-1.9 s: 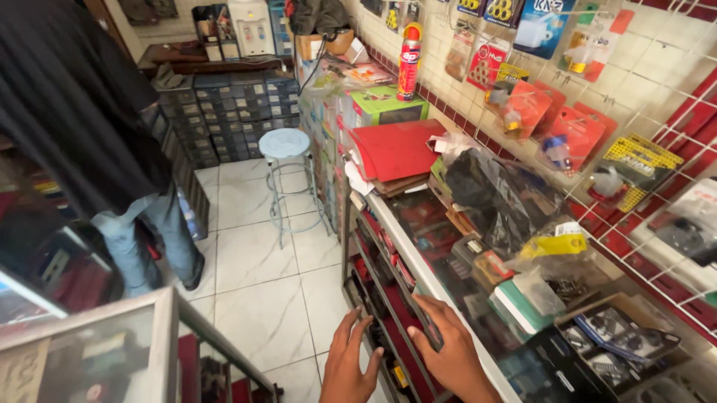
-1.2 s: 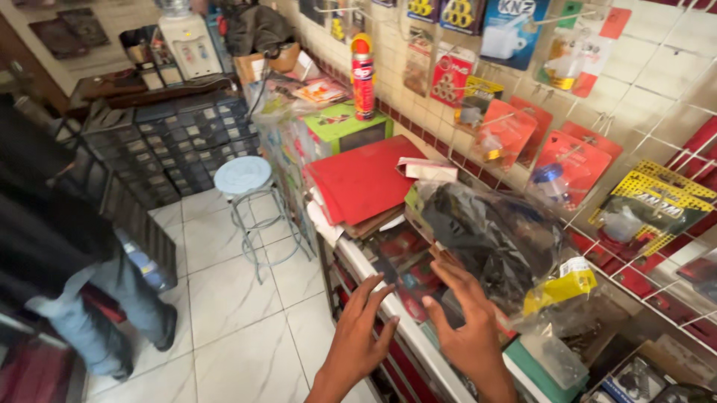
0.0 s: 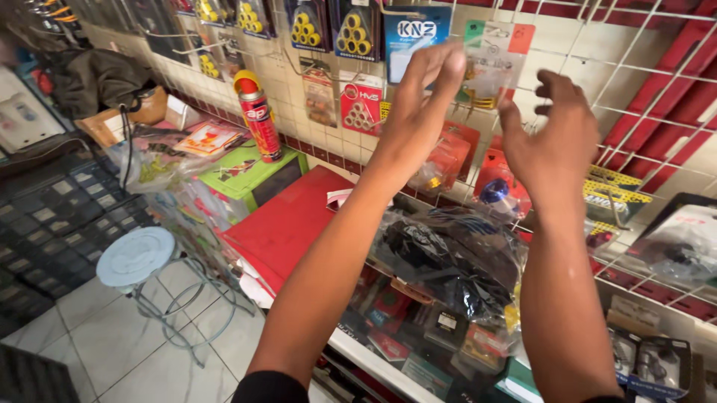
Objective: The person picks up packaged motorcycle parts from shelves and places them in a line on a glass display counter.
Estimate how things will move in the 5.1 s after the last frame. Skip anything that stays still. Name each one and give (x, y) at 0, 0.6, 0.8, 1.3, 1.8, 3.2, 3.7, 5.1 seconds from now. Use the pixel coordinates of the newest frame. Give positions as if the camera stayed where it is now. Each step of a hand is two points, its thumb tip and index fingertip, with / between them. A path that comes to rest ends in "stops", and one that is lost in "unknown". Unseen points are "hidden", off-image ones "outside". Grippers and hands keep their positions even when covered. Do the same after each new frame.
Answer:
green, white and orange blister pack with yellow part: (493, 65) (487, 67) (487, 66) (462, 83) (460, 87) (338, 344) outside hidden
left hand: (455, 66)/(456, 43) (428, 42)/(446, 42) (431, 48)/(442, 46) (452, 42)/(436, 32) (454, 47)/(449, 56) (358, 391)/(334, 350) outside unknown
right hand: (505, 102)/(541, 73) (466, 93)/(506, 61) (457, 94)/(494, 62) (455, 113)/(469, 69) (447, 126)/(464, 75) (366, 391)/(357, 330) outside unknown

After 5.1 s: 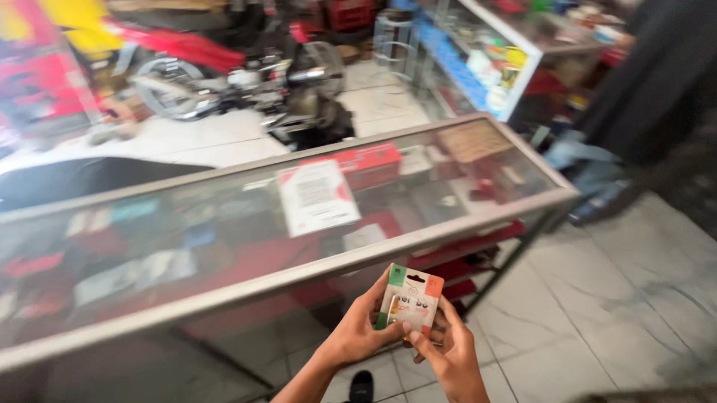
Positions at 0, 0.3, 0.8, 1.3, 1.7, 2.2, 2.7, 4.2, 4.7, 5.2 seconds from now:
green, white and orange blister pack with yellow part: (410, 302) (334, 278) (213, 285) (67, 326) outside outside outside outside outside outside
left hand: (406, 328)/(394, 264) (333, 310)/(318, 250) (206, 321)/(177, 250) (88, 354)/(6, 315) (24, 379)/outside outside outside outside outside outside
right hand: (413, 333)/(428, 291) (344, 309)/(354, 264) (234, 307)/(248, 259) (92, 338)/(91, 293) (17, 362)/(5, 325) outside outside outside outside outside

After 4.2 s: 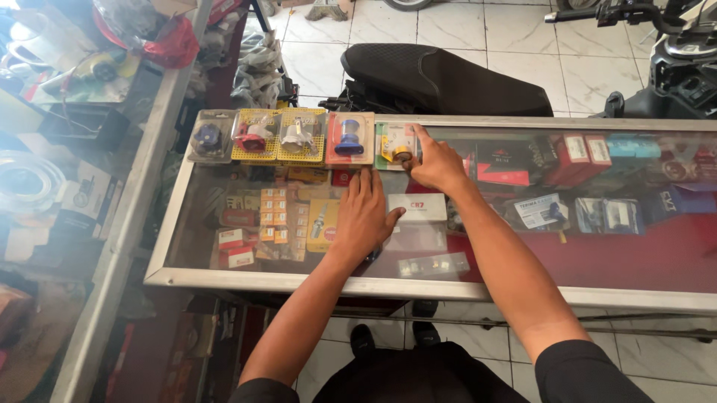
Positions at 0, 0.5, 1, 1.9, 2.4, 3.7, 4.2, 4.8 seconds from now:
left hand: (402, 210)/(371, 169) (406, 205)/(377, 170) (410, 207)/(382, 173) (478, 383)/(492, 340) outside outside outside outside
right hand: (410, 164)/(415, 121) (412, 165)/(418, 124) (411, 171)/(423, 128) (503, 392)/(518, 360) outside outside outside outside

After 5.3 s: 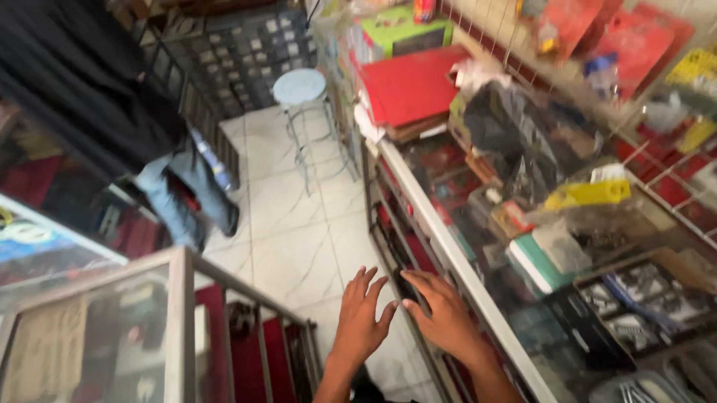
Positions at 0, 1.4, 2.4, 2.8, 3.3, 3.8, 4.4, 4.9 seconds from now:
left hand: (394, 305)/(384, 278) (454, 33)/outside outside outside outside outside outside outside
right hand: (407, 302)/(406, 273) outside outside outside outside outside outside outside

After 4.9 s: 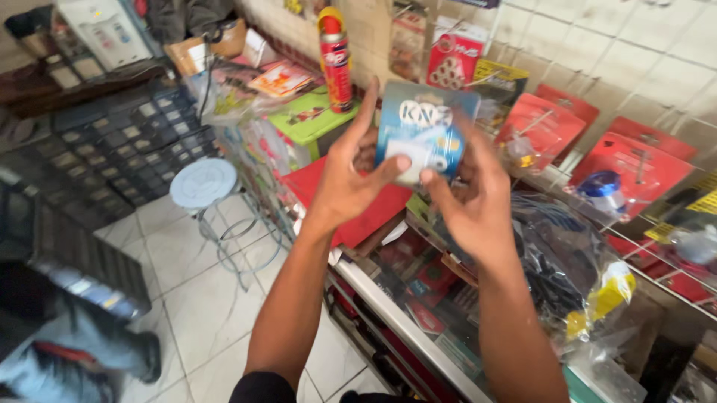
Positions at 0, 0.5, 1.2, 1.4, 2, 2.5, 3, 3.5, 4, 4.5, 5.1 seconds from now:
blue KNZ blister pack with white part: (425, 133) (399, 269) outside outside hidden hidden hidden hidden hidden hidden hidden
left hand: (408, 162)/(379, 93) (392, 309)/(375, 252) outside outside outside unknown
right hand: (425, 174)/(463, 107) (394, 307)/(398, 239) outside outside outside unknown

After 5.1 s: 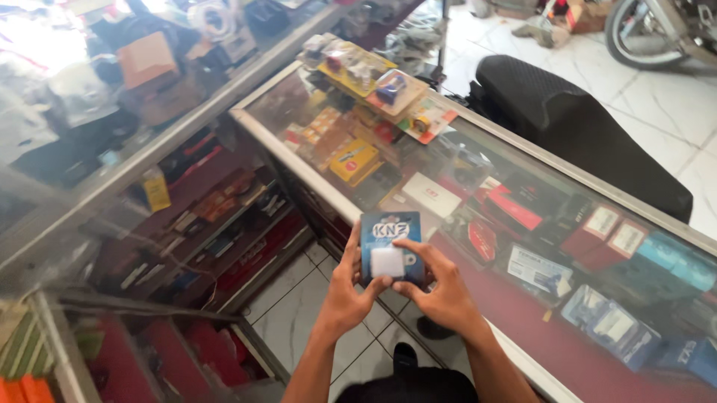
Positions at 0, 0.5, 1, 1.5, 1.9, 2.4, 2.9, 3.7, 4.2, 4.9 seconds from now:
blue KNZ blister pack with white part: (391, 249) (414, 207) (428, 170) (446, 149) (471, 136) (480, 145) (479, 145) (416, 108) (416, 108) hidden
left hand: (390, 280)/(355, 223) (401, 234)/(405, 194) (411, 201)/(420, 166) (423, 189)/(438, 153) (444, 145)/(459, 124) (447, 162)/(461, 131) (449, 163)/(461, 132) (401, 182)/(423, 160) (361, 309)/(394, 304) outside
right hand: (393, 290)/(397, 243) (405, 246)/(421, 205) (415, 204)/(436, 173) (442, 181)/(463, 158) (469, 171)/(488, 148) (474, 170)/(496, 147) (474, 171)/(497, 148) (411, 200)/(435, 185) (353, 319)/(384, 327) outside

